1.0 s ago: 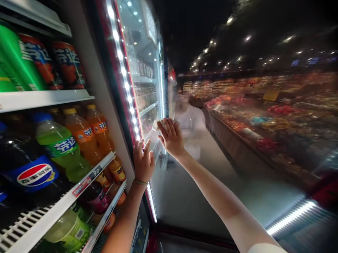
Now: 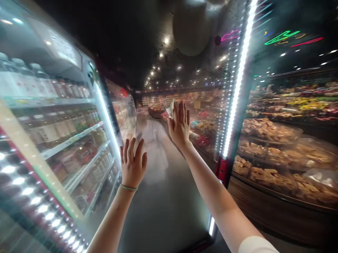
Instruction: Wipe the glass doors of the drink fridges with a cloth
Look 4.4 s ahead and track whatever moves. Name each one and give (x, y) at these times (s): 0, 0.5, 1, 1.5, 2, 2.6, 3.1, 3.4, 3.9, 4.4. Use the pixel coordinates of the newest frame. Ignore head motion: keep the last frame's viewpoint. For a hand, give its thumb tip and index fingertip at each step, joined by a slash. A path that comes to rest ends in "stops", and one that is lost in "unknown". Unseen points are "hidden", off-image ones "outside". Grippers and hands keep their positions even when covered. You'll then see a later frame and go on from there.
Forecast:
small white cloth: (173, 110) (217, 138) (175, 107) (54, 149) (38, 144) (168, 88) (215, 122) (196, 106) (119, 177) (83, 185)
left hand: (145, 153)/(143, 140) (188, 155)/(191, 143) (138, 153)/(136, 140) (56, 179)/(46, 165) (45, 175)/(30, 159) (144, 125)/(147, 109) (183, 127)/(188, 115) (162, 130)/(166, 117) (103, 165)/(101, 150) (67, 195)/(65, 179)
right hand: (169, 118)/(173, 103) (210, 144)/(222, 136) (168, 116)/(176, 101) (57, 164)/(38, 149) (55, 156)/(33, 142) (164, 100)/(168, 82) (208, 128)/(219, 118) (190, 115)/(195, 100) (127, 184)/(114, 181) (90, 193)/(80, 192)

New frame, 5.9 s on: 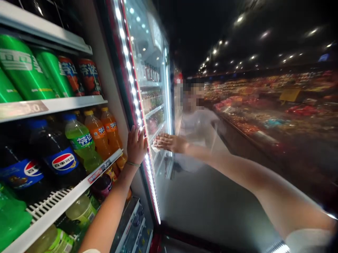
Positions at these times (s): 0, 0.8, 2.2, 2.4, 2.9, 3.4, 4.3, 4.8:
small white cloth: (157, 144) (176, 145) (219, 139) (212, 172) (280, 108) (256, 180) (268, 189) (310, 187)
left hand: (146, 138)/(145, 128) (171, 137)/(171, 125) (210, 132)/(213, 120) (209, 149)/(210, 137) (217, 162)/(216, 150) (222, 177)/(227, 166) (248, 202)/(255, 193) (253, 188)/(264, 181)
right hand: (163, 147)/(154, 146) (181, 151)/(171, 146) (225, 147)/(215, 139) (224, 177)/(209, 175) (285, 120)/(274, 108) (248, 185)/(256, 176) (270, 195)/(271, 188) (299, 191)/(318, 187)

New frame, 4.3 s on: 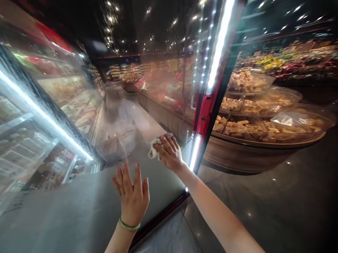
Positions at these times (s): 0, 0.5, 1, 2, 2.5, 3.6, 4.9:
small white cloth: (157, 147) (179, 124) (191, 48) (194, 58) (177, 67) (107, 25) (178, 126)
left hand: (145, 177)/(139, 166) (139, 159)/(133, 145) (107, 83)/outside (105, 80)/outside (94, 75)/outside unknown
right hand: (162, 152)/(155, 145) (176, 133)/(182, 120) (179, 76)/(201, 32) (177, 85)/(198, 51) (172, 80)/(189, 45) (108, 72)/(82, 25) (172, 134)/(178, 120)

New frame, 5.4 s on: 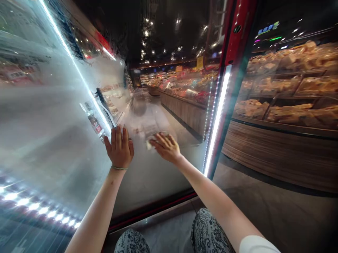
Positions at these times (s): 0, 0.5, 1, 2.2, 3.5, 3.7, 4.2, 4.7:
small white cloth: (153, 142) (182, 131) (202, 128) (206, 90) (152, 31) (112, 80) (93, 71) (107, 170)
left hand: (131, 141)/(125, 129) (131, 141)/(126, 129) (132, 141)/(126, 129) (132, 142)/(127, 132) (131, 140)/(126, 130) (127, 147)/(120, 137) (104, 156)/(85, 146) (73, 161)/(61, 148)
right hand: (158, 147)/(152, 140) (172, 141)/(175, 131) (195, 133)/(198, 123) (199, 112)/(205, 96) (147, 55)/(140, 28) (121, 101)/(106, 83) (104, 89)/(84, 75) (112, 164)/(99, 169)

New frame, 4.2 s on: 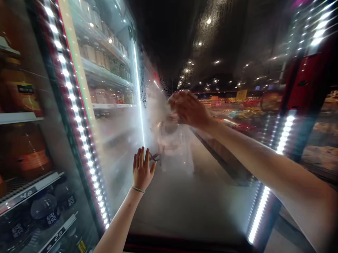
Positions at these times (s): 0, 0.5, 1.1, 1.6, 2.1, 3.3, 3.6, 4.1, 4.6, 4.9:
small white cloth: (175, 103) (152, 175) (137, 134) (135, 92) (122, 159) (90, 120) (98, 153) (160, 176) (255, 186) (229, 181)
left hand: (155, 162)/(148, 150) (135, 158)/(135, 146) (127, 155)/(128, 143) (118, 137)/(123, 125) (113, 168)/(115, 156) (127, 184)/(116, 176) (125, 188)/(112, 182) (137, 190)/(131, 180) (172, 193)/(168, 179) (167, 193)/(167, 180)
right hand: (177, 114)/(169, 104) (157, 171)/(147, 172) (143, 144)/(132, 135) (138, 101)/(128, 91) (130, 158)/(118, 160) (94, 130)/(87, 126) (102, 160)/(92, 156) (163, 184)/(153, 180) (244, 190)/(252, 182) (216, 182)/(229, 175)

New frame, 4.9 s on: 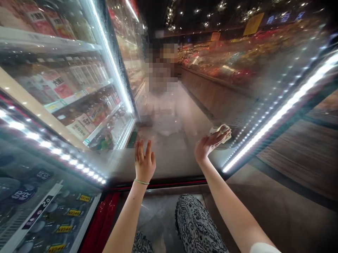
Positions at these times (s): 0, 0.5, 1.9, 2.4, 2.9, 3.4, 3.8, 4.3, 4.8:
small white cloth: (221, 133) (126, 134) outside outside (78, 127) (103, 130) (131, 125) (150, 124) (201, 128)
left hand: (152, 153)/(149, 142) (107, 165)/(99, 155) (117, 119)/(100, 98) (115, 116)/(97, 95) (71, 147)/(57, 132) (83, 150)/(79, 137) (115, 131)/(115, 120) (141, 129)/(141, 116) (202, 129)/(205, 111)
right hand: (206, 136)/(222, 127) (120, 148)/(112, 137) outside (223, 29)/outside (89, 140)/(71, 129) (117, 136)/(96, 133) (144, 130)/(132, 128) (165, 128)/(154, 119) (231, 106)/(239, 87)

